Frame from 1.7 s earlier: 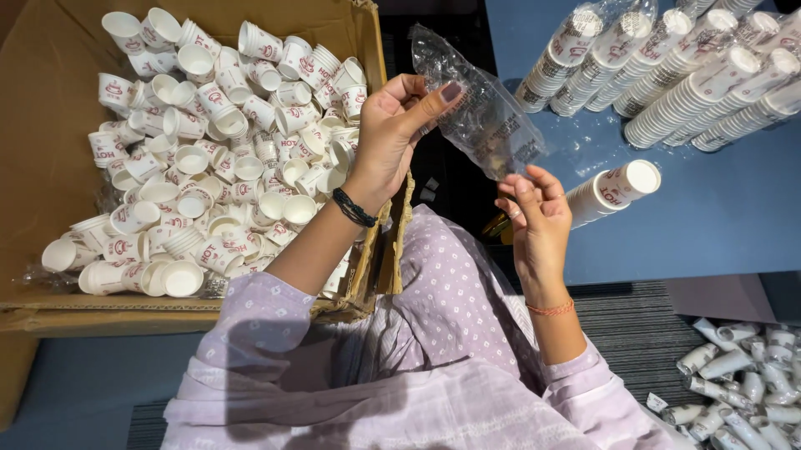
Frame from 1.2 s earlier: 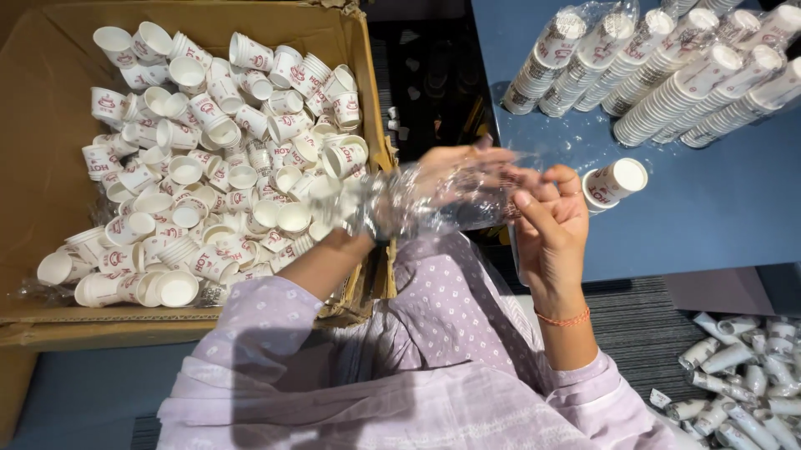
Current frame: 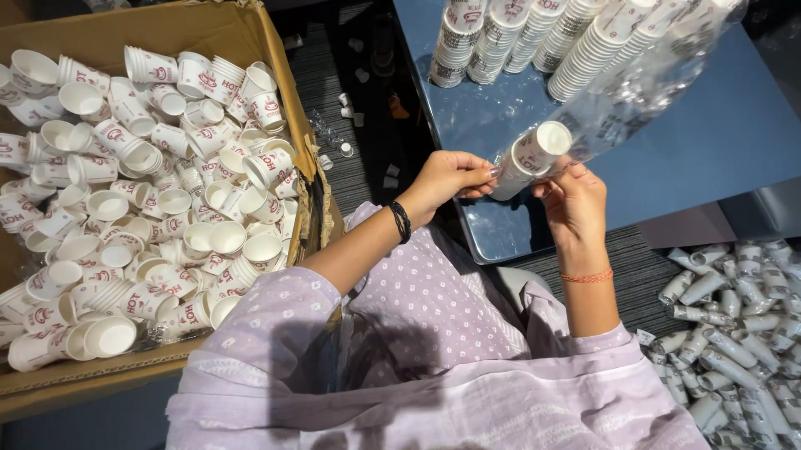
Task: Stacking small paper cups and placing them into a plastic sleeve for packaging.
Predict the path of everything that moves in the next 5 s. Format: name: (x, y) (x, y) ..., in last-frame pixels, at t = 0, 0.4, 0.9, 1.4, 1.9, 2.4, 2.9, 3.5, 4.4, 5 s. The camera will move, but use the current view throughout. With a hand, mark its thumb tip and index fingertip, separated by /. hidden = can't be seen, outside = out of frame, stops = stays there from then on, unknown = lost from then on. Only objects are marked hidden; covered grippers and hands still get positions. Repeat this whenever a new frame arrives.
clear plastic sleeve: (613, 100) (535, 141) (526, 147) (499, 156) (511, 158) (501, 163) (498, 162) (482, 151) (505, 163) (490, 171)
tall stack of paper cups: (531, 159) (531, 159) (521, 161) (502, 161) (513, 156) (500, 162) (498, 161) (479, 154) (503, 164) (490, 171)
left hand: (489, 171)/(494, 172) (463, 171)/(460, 140) (500, 186)/(500, 141) (499, 187)/(466, 108) (518, 231)/(509, 136) (469, 178)/(475, 155) (497, 219)/(513, 180) (475, 190)/(489, 168) (479, 203)/(506, 171) (479, 207)/(513, 186)
right hand: (553, 162)/(551, 156) (549, 169)/(564, 147) (490, 194)/(516, 157) (521, 211)/(520, 167) (536, 207)/(549, 198) (494, 223)/(480, 208) (522, 202)/(520, 194) (478, 217)/(485, 199) (487, 217)/(492, 211) (501, 213)/(514, 160)

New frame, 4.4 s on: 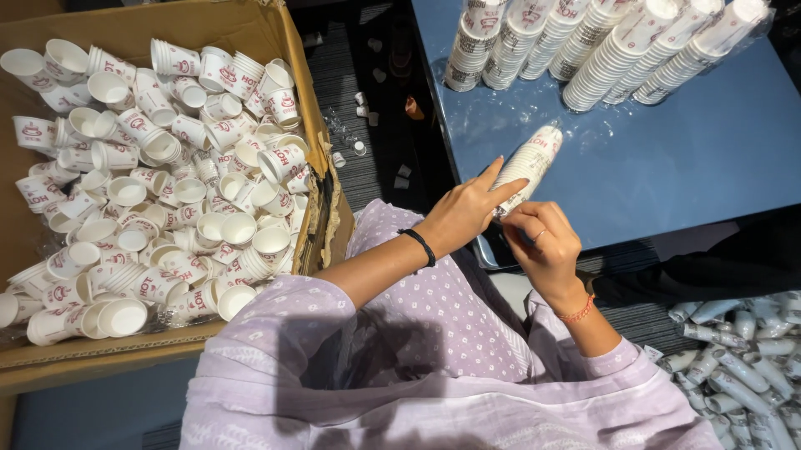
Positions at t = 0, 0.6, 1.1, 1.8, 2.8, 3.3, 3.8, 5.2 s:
clear plastic sleeve: (526, 169) (510, 176) (510, 186) (589, 156) (540, 172) (549, 162) (572, 80) (569, 78)
tall stack of paper cups: (526, 169) (510, 176) (510, 186) (587, 159) (540, 172) (549, 162) (572, 80) (569, 78)
white printed paper cup: hidden hidden hidden hidden hidden hidden (283, 149) (486, 205)
left hand: (496, 208)/(527, 177) (497, 211)/(533, 192) (515, 223)/(533, 190) (509, 204)/(534, 158) (281, 174)/(254, 149) (286, 164)/(263, 147) (284, 163)/(261, 152) (486, 234)/(498, 194)
right hand: (504, 222)/(510, 216) (518, 219)/(535, 166) (533, 213)/(536, 181) (535, 210)/(615, 136) (540, 223)/(615, 169) (512, 201)/(578, 155) (540, 123)/(584, 102) (512, 217)/(527, 173)

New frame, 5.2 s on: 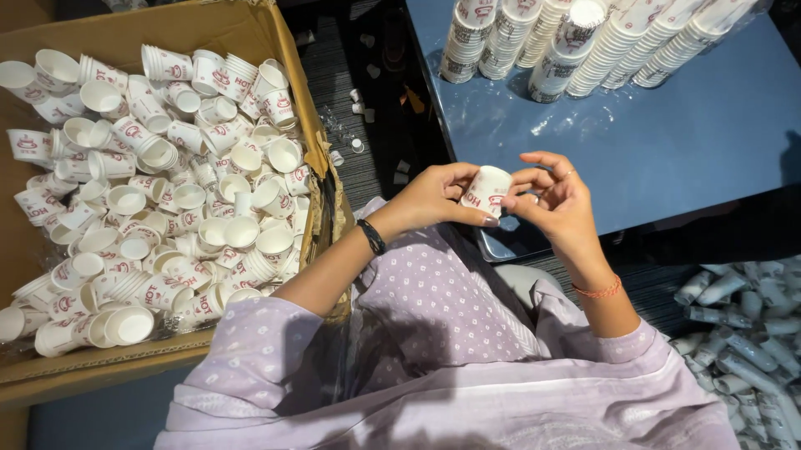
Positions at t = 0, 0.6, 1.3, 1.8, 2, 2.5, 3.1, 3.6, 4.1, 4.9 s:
white printed paper cup: (483, 191) (484, 224) (513, 199) stops
white printed paper cup: (489, 186) (519, 195) (535, 177) (520, 201) (520, 201) (520, 201) hidden hidden hidden hidden
white printed paper cup: hidden hidden hidden hidden hidden (289, 115) (539, 201) (524, 182) hidden hidden
white printed paper cup: hidden hidden hidden hidden (287, 160) (286, 116) (507, 193) (466, 168) (510, 203) (534, 184)
left hand: (483, 220)/(494, 180) (487, 249)/(494, 194) (489, 221)/(482, 139) (298, 96)/(271, 93) (275, 163)/(250, 136) (263, 107)/(262, 101) (485, 188)/(498, 164) (444, 161)/(449, 153) (483, 209)/(488, 187) (467, 178)/(477, 160)
right hand: (509, 202)/(523, 158) (519, 213)/(541, 172) (516, 195)/(543, 154) (517, 215)/(535, 166) (521, 214)/(541, 169) (526, 210)/(537, 186) (520, 223)/(548, 186) (527, 198)/(524, 155) (492, 230)/(515, 188) (535, 187)/(531, 154)

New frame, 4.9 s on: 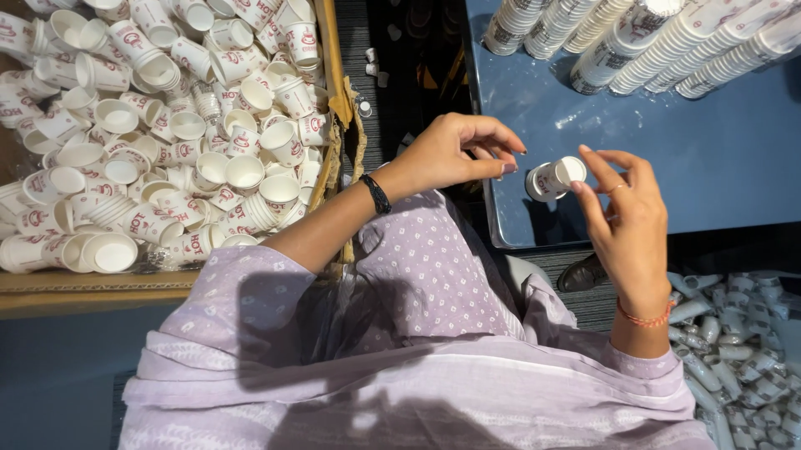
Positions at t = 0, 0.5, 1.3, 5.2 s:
left hand: (505, 163)/(520, 144) (211, 62)/(166, 53) (216, 157)/(178, 124) (216, 134)/(209, 130)
right hand: (576, 183)/(581, 148) (582, 203)/(591, 176) (568, 213)/(587, 176) unknown

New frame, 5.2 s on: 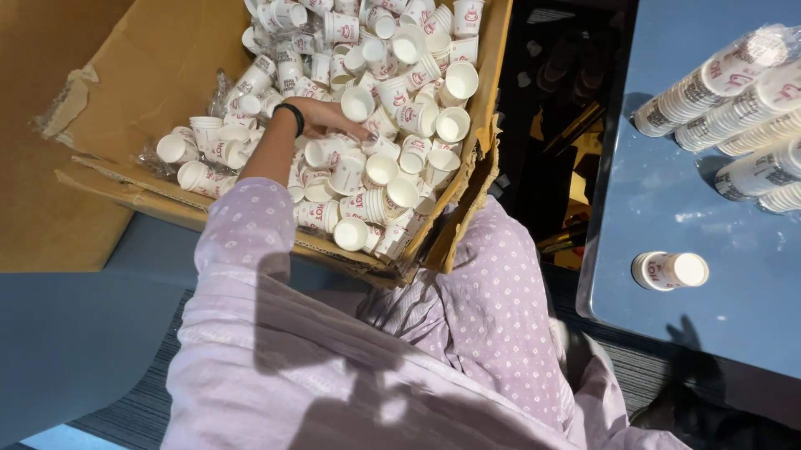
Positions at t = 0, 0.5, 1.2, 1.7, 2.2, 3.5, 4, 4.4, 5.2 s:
white printed paper cup: hidden hidden (556, 284) (566, 434) (566, 434) hidden hidden hidden hidden
white printed paper cup: hidden hidden (595, 238) (584, 292) (766, 268) hidden hidden hidden hidden
white printed paper cup: hidden (399, 106) (574, 227) (573, 281) (608, 248) (666, 289) (711, 274) (705, 280) hidden
white printed paper cup: hidden (363, 120) (511, 228) (524, 262) (545, 248) (539, 260) (551, 230) (567, 289) (726, 277)
left hand: (366, 135)/(358, 128) (398, 122)/(402, 110) (562, 250)/(610, 241) (559, 301)/(561, 288) (611, 261)/(609, 253) (609, 261)/(595, 255) (612, 195)/(592, 221) (592, 250)/(598, 278) (607, 267)/(589, 283)

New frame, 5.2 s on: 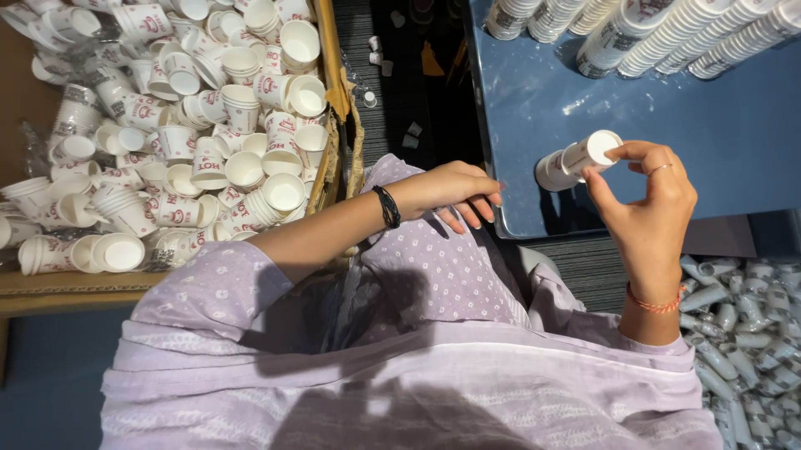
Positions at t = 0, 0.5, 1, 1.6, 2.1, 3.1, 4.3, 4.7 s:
few nested paper cups: hidden (301, 47) (313, 61) (504, 205) (513, 199) (508, 201) (500, 193) (580, 166)
left hand: (501, 183)/(494, 204) (292, 68)/(268, 40) (300, 66)/(302, 52) (493, 196)/(510, 193) (489, 187)/(501, 190) (483, 194)/(496, 194) (498, 185)/(512, 176) (511, 174)/(519, 167)
right hand: (592, 172)/(617, 161) (611, 184)/(629, 170) (609, 179)/(624, 167) (526, 221)/(541, 185) (527, 220)/(545, 179) (537, 205)/(559, 167) (496, 224)/(530, 179) (566, 192)/(610, 168)

